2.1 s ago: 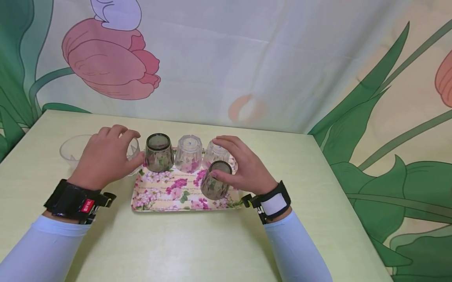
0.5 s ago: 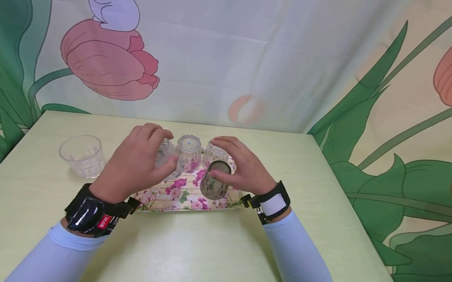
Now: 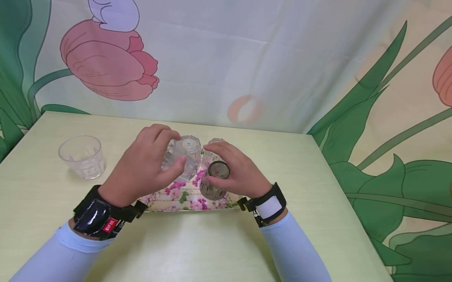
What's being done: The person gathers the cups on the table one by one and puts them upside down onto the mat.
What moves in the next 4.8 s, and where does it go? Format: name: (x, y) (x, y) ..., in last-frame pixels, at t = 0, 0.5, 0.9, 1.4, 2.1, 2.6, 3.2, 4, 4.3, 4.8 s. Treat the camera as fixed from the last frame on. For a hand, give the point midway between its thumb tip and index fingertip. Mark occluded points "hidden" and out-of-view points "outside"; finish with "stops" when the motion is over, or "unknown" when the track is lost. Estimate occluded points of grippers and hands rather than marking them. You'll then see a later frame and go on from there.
clear faceted cup: (179, 160) (185, 161) (189, 162) (190, 161) (186, 159) (187, 161) (190, 161) (188, 165) (188, 170) (185, 174)
left hand: (181, 149) (185, 148) (187, 149) (187, 150) (182, 148) (181, 148) (177, 142) (174, 140) stops
right hand: (202, 161) (195, 167) (194, 165) (196, 163) (198, 161) (199, 160) (197, 156) (189, 159) (187, 161) (185, 164)

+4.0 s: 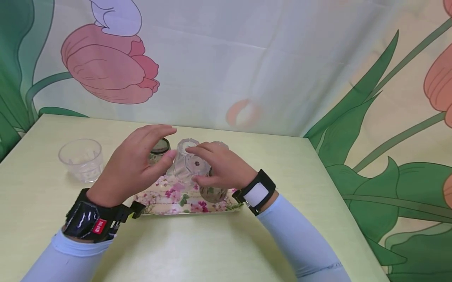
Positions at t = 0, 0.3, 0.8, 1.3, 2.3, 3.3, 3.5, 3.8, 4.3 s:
clear faceted cup: (190, 168) (189, 173) (186, 177) (186, 179) stops
left hand: (176, 143) (176, 142) (175, 142) (176, 144) (177, 146) (179, 147) (180, 148) (181, 148) (183, 150)
right hand: (190, 161) (188, 164) (186, 167) (185, 169) (183, 171) (200, 152) (204, 152) stops

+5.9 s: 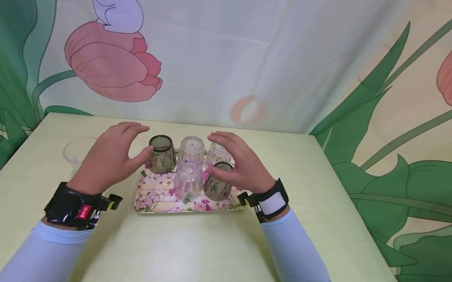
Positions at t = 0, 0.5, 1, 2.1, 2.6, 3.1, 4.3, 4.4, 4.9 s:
clear faceted cup: (84, 156) (87, 158) (89, 159) (91, 159) (90, 159) (93, 156) (119, 149) (121, 149) (138, 153)
left hand: (154, 140) (131, 141) (117, 140) (119, 146) (117, 148) (118, 144) (130, 137) (131, 137) (144, 140)

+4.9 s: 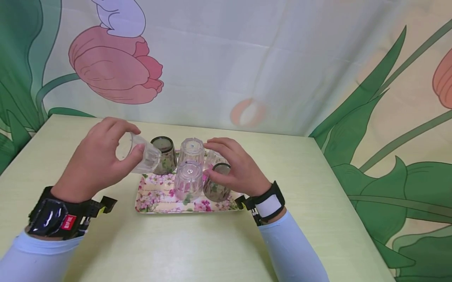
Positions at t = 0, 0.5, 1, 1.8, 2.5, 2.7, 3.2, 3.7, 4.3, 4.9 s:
clear faceted cup: (139, 153) (153, 154) (166, 155) (179, 161) (187, 165) (188, 165) (186, 163) (183, 161) (177, 158) (174, 155)
left hand: (145, 141) (154, 142) (166, 143) (178, 149) (185, 153) (185, 154) (183, 153) (179, 150) (175, 148) (170, 144)
right hand: (203, 157) (200, 160) (200, 159) (195, 164) (192, 166) (192, 165) (193, 164) (193, 163) (191, 159) (182, 152)

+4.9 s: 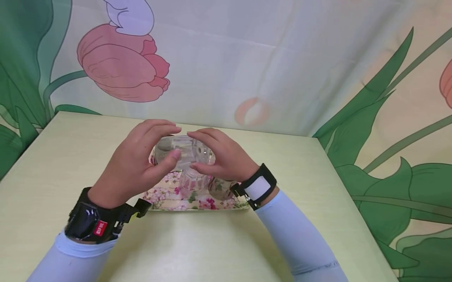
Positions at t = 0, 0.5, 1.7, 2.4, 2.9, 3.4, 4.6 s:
clear faceted cup: (182, 154) (175, 155) (166, 174) (164, 178) stops
left hand: (179, 143) (171, 137) (169, 137) (172, 138) (173, 139) (177, 141) (182, 144)
right hand: (189, 150) (178, 149) (163, 167) (162, 170) (163, 171) (176, 159) (203, 145)

